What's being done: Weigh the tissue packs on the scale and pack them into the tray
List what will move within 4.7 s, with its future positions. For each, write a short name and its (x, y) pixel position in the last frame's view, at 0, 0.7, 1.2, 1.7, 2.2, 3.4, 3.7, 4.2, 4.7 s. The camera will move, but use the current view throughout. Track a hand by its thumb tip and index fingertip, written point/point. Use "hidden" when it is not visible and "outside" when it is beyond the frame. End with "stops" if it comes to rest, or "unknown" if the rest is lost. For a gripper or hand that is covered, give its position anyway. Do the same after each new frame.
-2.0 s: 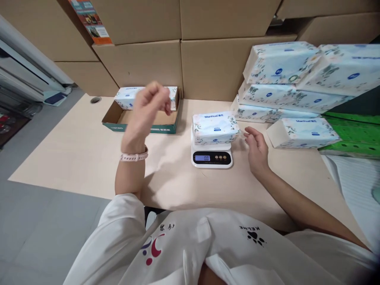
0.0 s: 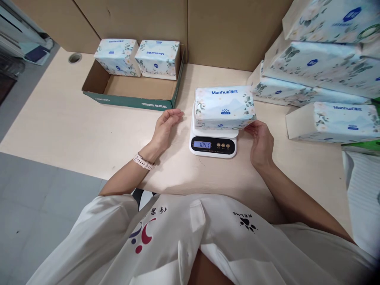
floral Manhua tissue pack: (224, 108) (224, 108) (224, 108) (224, 108) (224, 108) outside (376, 98) stops
left hand: (179, 117)/(179, 113) (175, 129)/(179, 113) (177, 128)/(179, 113) (176, 130)/(179, 113) (178, 123)/(178, 112) outside (344, 139)/(336, 85) (136, 44)/(130, 37) (143, 49)/(142, 59)
right hand: (260, 125)/(246, 119) (260, 125)/(245, 120) (261, 125)/(245, 120) (261, 125)/(245, 120) (261, 126)/(254, 109) outside outside (254, 70)/(229, 79) (154, 51)/(167, 55)

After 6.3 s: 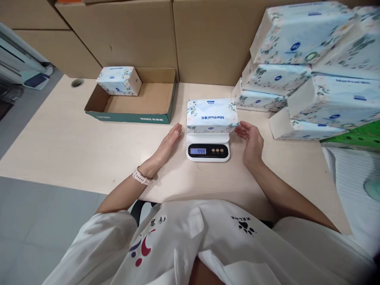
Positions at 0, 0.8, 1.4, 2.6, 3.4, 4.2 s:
left hand: (178, 129)/(180, 122) (178, 129)/(183, 123) (178, 129)/(183, 124) (178, 129)/(184, 124) (174, 126)/(183, 118) (176, 124)/(180, 112)
right hand: (252, 125)/(239, 123) (251, 126)/(235, 126) (250, 125)/(235, 127) (243, 126)/(235, 128) (244, 130)/(234, 115) (246, 126)/(245, 109)

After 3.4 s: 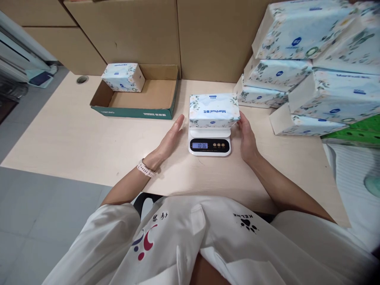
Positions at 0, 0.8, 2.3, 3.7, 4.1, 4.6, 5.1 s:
floral Manhua tissue pack: (123, 78) (123, 78) (126, 77) (151, 84) (150, 29) (214, 111) (213, 113)
left hand: (178, 119)/(186, 113) (179, 117)/(182, 107) (115, 65)/(105, 59) (145, 79)/(144, 77) (115, 28)/(142, 18) (198, 114)/(195, 92) (169, 116)/(176, 114)
right hand: (245, 124)/(236, 110) (248, 120)/(247, 105) (362, 70)/(361, 34) (165, 97)/(166, 80) (176, 57)/(182, 17) (237, 126)/(239, 105) (262, 122)/(251, 113)

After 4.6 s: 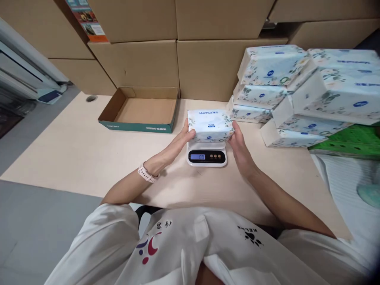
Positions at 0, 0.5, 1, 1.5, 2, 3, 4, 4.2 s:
left hand: (195, 128)/(193, 110) (169, 130)/(176, 128) (173, 132)/(179, 129) (174, 132)/(179, 130) (175, 133)/(179, 129) (175, 133)/(179, 129) (180, 137)/(180, 130) (180, 137)/(180, 130)
right hand: (231, 139)/(231, 121) (252, 135)/(243, 128) (250, 136)/(237, 131) stops

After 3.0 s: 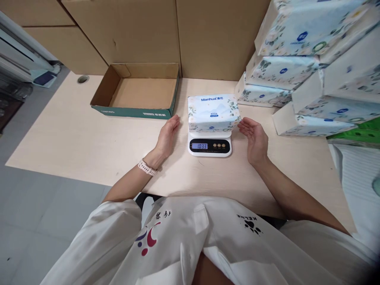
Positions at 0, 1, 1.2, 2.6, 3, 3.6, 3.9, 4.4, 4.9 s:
floral Manhua tissue pack: (354, 71) (354, 71) (354, 71) (354, 71) outside (216, 114) (211, 113) stops
floral Manhua tissue pack: (214, 112) (214, 112) (214, 112) (214, 112) (214, 112) (214, 112) (214, 112) (276, 125) (280, 144)
left hand: (174, 120)/(179, 114) (180, 124)/(180, 116) (180, 124)/(181, 116) (308, 101)/(302, 79) outside (194, 118)/(195, 101) (191, 117)/(190, 101) (190, 122)/(187, 102) (184, 120)/(181, 104)

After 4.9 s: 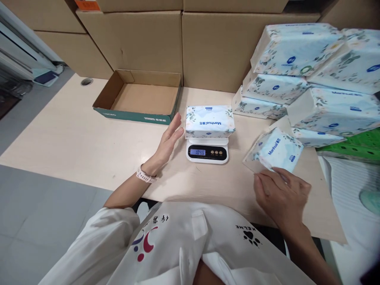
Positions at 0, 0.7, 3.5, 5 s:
floral Manhua tissue pack: (210, 122) (210, 122) (171, 91) (146, 98)
floral Manhua tissue pack: (274, 154) (283, 155) (288, 155) (288, 155)
left hand: (184, 127)/(182, 111) (176, 123)/(177, 115) (141, 101)/(147, 83) (156, 110)/(153, 92)
right hand: (262, 176)/(262, 180) (270, 169)/(282, 152) (189, 107)/(189, 86) (158, 115)/(163, 120)

